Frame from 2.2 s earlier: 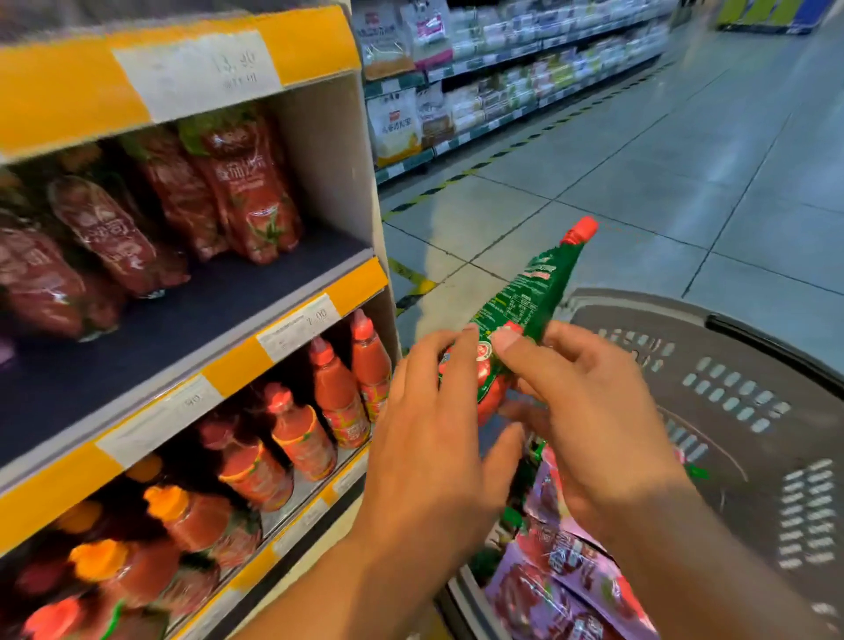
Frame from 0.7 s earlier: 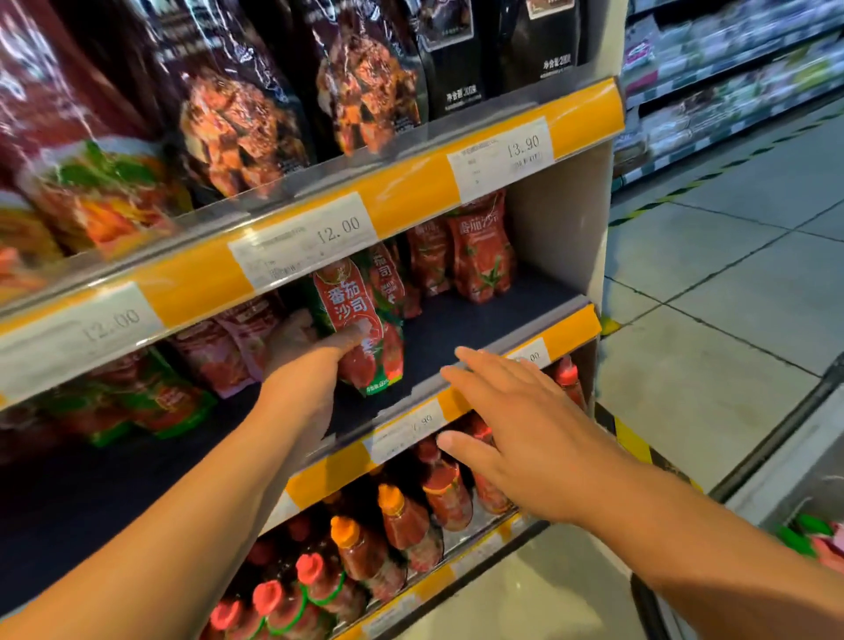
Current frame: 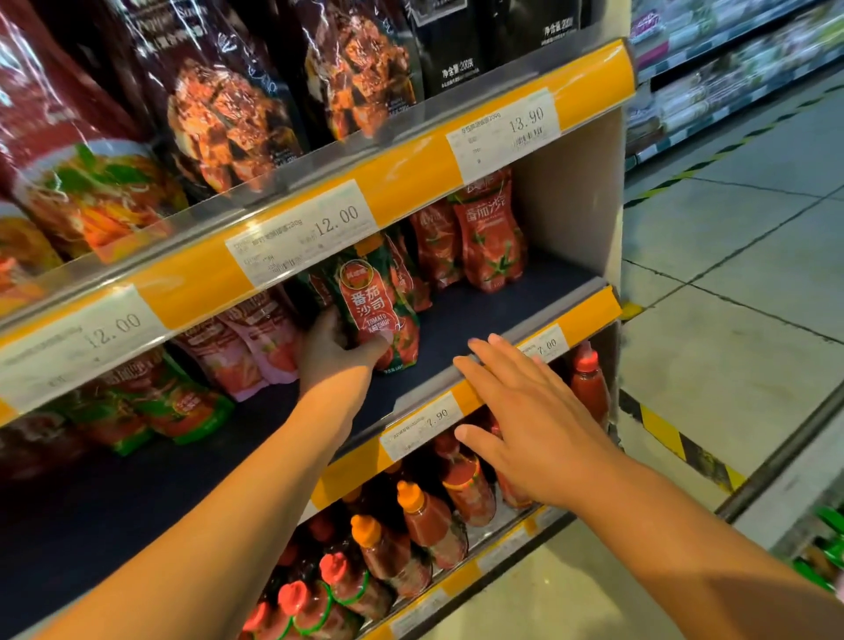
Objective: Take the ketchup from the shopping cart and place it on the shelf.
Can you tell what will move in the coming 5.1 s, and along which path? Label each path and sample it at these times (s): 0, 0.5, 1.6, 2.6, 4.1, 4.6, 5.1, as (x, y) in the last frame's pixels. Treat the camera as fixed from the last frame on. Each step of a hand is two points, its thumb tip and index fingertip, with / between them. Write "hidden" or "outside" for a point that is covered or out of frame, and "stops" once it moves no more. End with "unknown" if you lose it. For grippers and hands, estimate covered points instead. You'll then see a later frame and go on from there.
dark green ketchup pouch with red cap: (374, 301) (390, 292) stops
left hand: (390, 332)/(368, 307) (398, 327)/(376, 311) (380, 330)/(367, 312) outside/(771, 408) outside/(671, 541) outside/(618, 632) outside/(587, 635)
right hand: (455, 422)/(458, 344) (458, 423)/(458, 345) (457, 425)/(458, 344) (842, 305)/(841, 261) outside outside outside

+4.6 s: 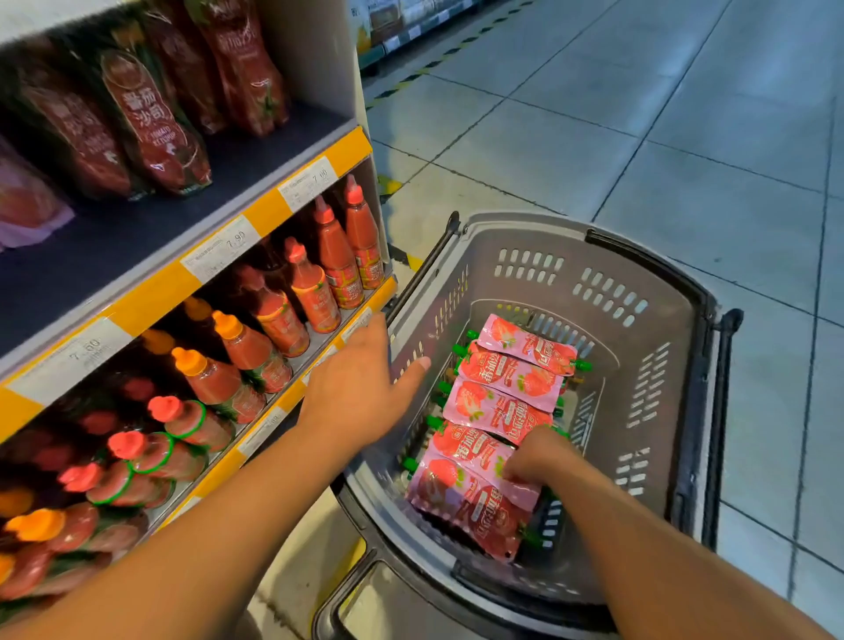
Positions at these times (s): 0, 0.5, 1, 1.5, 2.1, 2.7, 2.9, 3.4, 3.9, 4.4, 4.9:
pink ketchup pouch with green cap: (468, 507) (468, 507) (468, 507) (469, 520) (475, 517) (355, 445) (299, 411) (91, 287) outside outside outside
pink ketchup pouch with green cap: (480, 459) (437, 480) (494, 429) (549, 400) (529, 364) (376, 325) (322, 310) (179, 273) (158, 304) (157, 308) (160, 311)
left hand: (425, 355)/(386, 326) (413, 366)/(370, 332) (392, 369)/(391, 350) (456, 521)/(466, 496) (443, 511)/(457, 494) unknown
right hand: (508, 475)/(518, 468) (452, 479)/(476, 490) (498, 439)/(507, 426) (528, 385)/(521, 391) (519, 374)/(512, 364) unknown

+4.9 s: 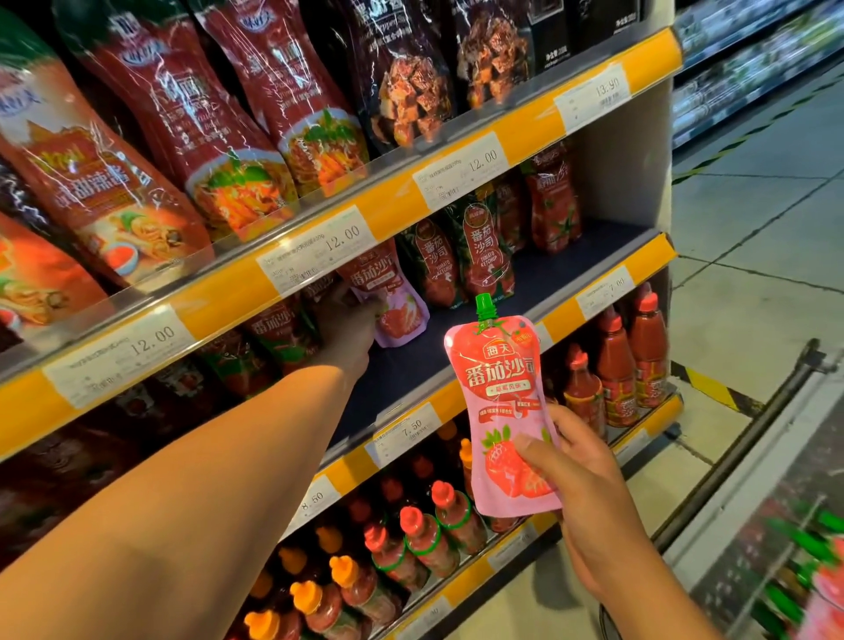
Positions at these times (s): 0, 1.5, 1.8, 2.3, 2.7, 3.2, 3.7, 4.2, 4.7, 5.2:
pink ketchup pouch with green cap: (384, 288) (401, 296) stops
pink ketchup pouch with green cap: (505, 413) (324, 345) (330, 330) (340, 329) (339, 328) (350, 322) stops
left hand: (389, 301)/(373, 279) (321, 364)/(316, 353) (336, 344)/(320, 331) (341, 345)/(318, 310) (327, 346)/(323, 344) (331, 339)/(330, 341) (374, 386)/(373, 375) (773, 554)/(686, 446) (786, 556)/(697, 504) (796, 559)/(707, 527)
right hand: (517, 437)/(512, 415) (430, 461)/(413, 375) (438, 470)/(403, 382) (443, 470)/(403, 384) (435, 470)/(402, 383) (434, 472)/(402, 385) (441, 467)/(422, 382) outside outside outside

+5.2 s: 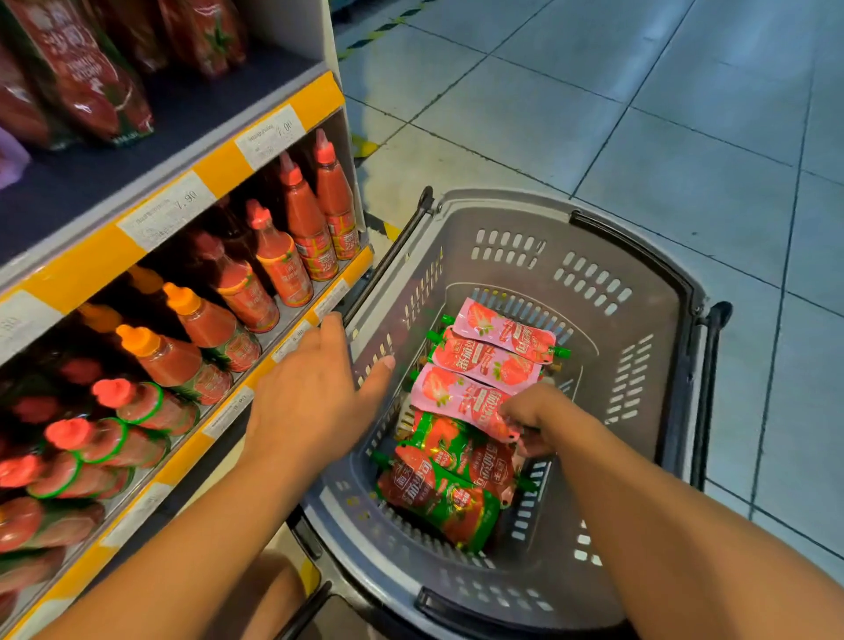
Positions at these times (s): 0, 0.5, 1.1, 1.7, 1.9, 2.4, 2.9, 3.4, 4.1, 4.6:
pink ketchup pouch with green cap: (468, 401) (468, 393) (392, 368) (375, 356) (373, 351) (370, 351) (363, 349) (322, 341) outside outside
pink ketchup pouch with green cap: (485, 363) (485, 363) (485, 363) (485, 363) (482, 363) (470, 365) (462, 377) (432, 315) (295, 296) (196, 293)
left hand: (390, 351)/(343, 346) (386, 362)/(356, 306) (413, 414)/(409, 384) (396, 391)/(386, 368) (395, 388)/(382, 366) (394, 385)/(380, 353) (392, 382)/(375, 355) (351, 329)/(351, 308) outside outside
right hand: (513, 427)/(517, 428) (508, 372)/(512, 372) (419, 318)/(416, 304) (518, 380)/(519, 379) (511, 375)/(518, 378) (491, 380)/(493, 382) (465, 390)/(472, 389) (422, 388)/(423, 337) (286, 369)/(287, 319) (174, 369)/(185, 318)

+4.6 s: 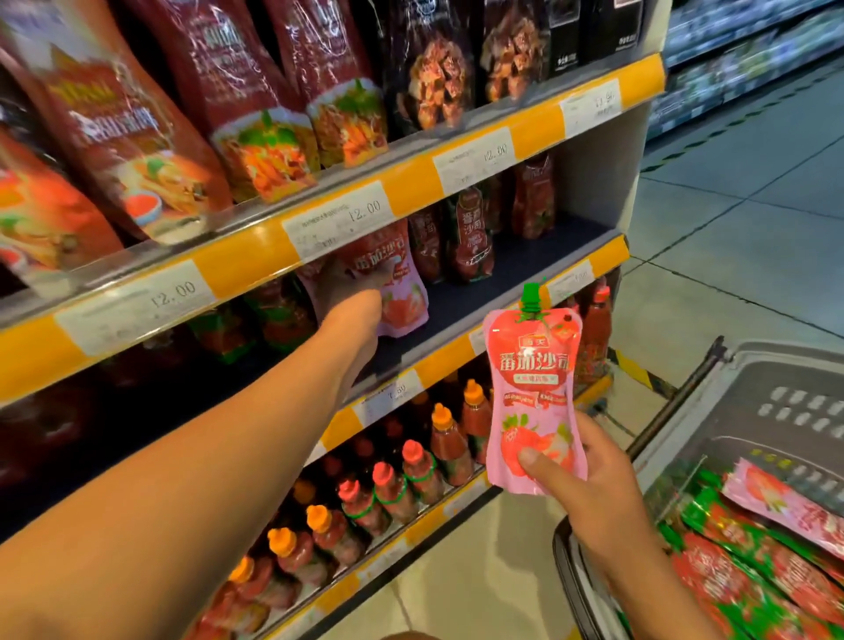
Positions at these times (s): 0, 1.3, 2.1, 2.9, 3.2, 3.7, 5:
pink ketchup pouch with green cap: (533, 399) (518, 410) (432, 407) (334, 299) (340, 301) (345, 303) (316, 289)
left hand: (397, 263)/(381, 274) (388, 288)/(367, 264) (449, 431)/(443, 415) (353, 319)/(335, 302) (355, 316)/(336, 300) (350, 317)/(337, 301) (717, 491)/(640, 411)
right hand: (525, 455)/(528, 416) (508, 468)/(517, 424) (490, 478)/(488, 423) (503, 459)/(497, 426) (425, 435)/(421, 364) (414, 421)/(392, 355) outside

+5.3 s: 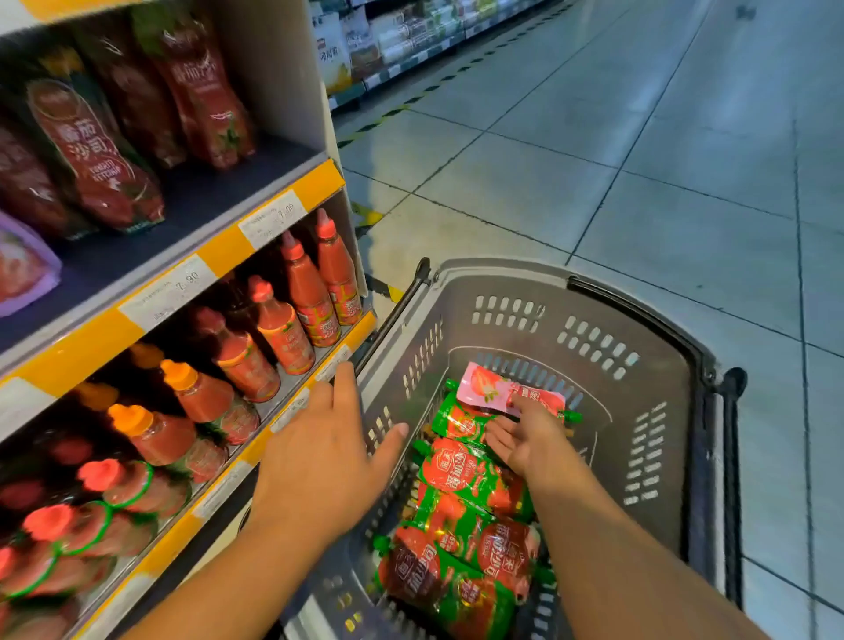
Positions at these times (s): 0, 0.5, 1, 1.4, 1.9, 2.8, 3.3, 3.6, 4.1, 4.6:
pink ketchup pouch with green cap: (512, 395) (513, 389) (479, 334) (386, 346) (303, 367) outside outside outside outside outside
gray plastic shopping basket cart: (527, 462) (527, 462) (527, 462) (527, 462) (527, 462) (527, 462) (527, 462) (527, 462) (527, 462) (471, 545)
left hand: (402, 417)/(343, 353) (405, 420)/(344, 350) (403, 409)/(338, 337) (346, 387)/(331, 342) (285, 408)/(273, 369) outside outside outside (59, 450)/(58, 437) (347, 417)/(327, 420)
right hand: (505, 401)/(497, 409) (529, 399)/(523, 405) (495, 313)/(489, 309) (376, 303)/(359, 303) (307, 335)/(272, 340) (253, 496)/(260, 499) (255, 492)/(260, 500) (255, 491)/(258, 499) (236, 509)/(226, 495) (669, 492)/(717, 452)

